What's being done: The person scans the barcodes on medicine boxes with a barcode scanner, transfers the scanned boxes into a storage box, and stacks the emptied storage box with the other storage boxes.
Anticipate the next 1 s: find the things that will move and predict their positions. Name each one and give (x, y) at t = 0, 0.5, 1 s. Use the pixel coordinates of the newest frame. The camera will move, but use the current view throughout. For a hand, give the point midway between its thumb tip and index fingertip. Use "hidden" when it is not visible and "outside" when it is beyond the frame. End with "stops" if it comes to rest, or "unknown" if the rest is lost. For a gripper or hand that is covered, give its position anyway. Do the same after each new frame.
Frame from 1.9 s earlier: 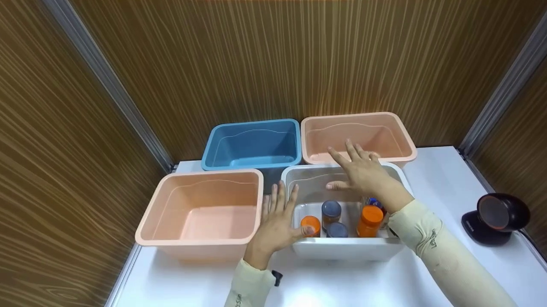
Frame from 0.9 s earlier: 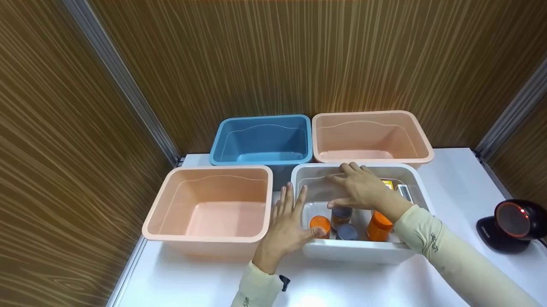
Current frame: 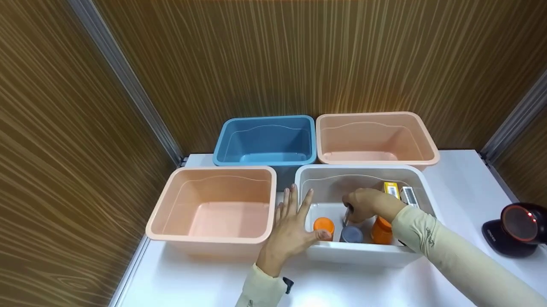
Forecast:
gray-capped medicine bottle with white and yellow label: (349, 212) (343, 196) (349, 148)
right hand: (354, 212) (349, 188) (363, 142)

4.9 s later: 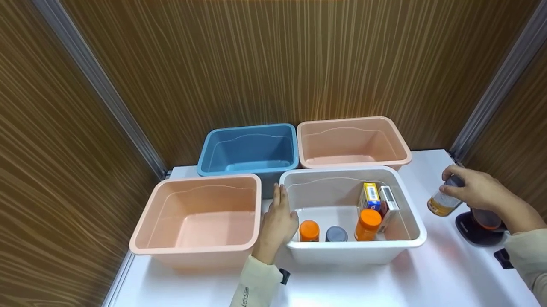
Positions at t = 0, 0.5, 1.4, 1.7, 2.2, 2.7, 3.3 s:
right hand: (444, 183) (439, 191) (443, 196) (443, 198) (439, 192) stops

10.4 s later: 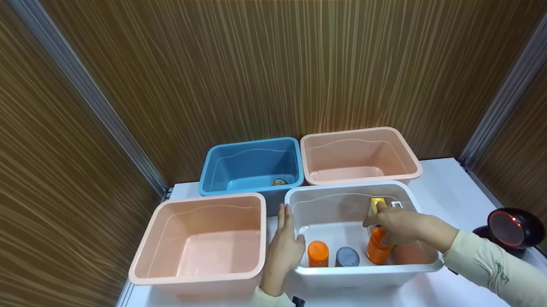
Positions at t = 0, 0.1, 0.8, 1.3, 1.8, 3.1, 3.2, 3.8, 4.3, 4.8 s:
large orange medicine bottle: (379, 246) (379, 246) (378, 249) (384, 248) (385, 248) (393, 218) (394, 215) (423, 200) (456, 199) (471, 219)
right hand: (378, 234) (378, 236) (384, 243) (384, 243) (386, 244) (390, 208) (392, 204) (420, 188) (449, 183) (465, 202)

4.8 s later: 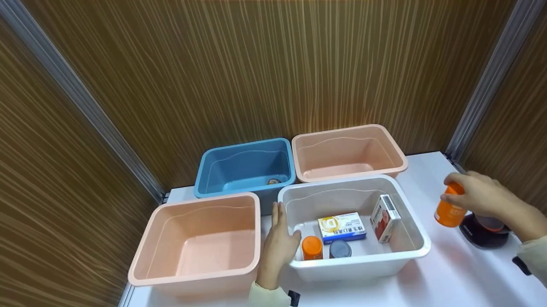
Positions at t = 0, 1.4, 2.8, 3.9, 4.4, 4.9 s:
large orange medicine bottle: (452, 206) (457, 220) (450, 212) (451, 212) (457, 216) (451, 210)
right hand: (448, 191) (451, 206) (448, 201) (448, 201) (450, 207) (449, 198)

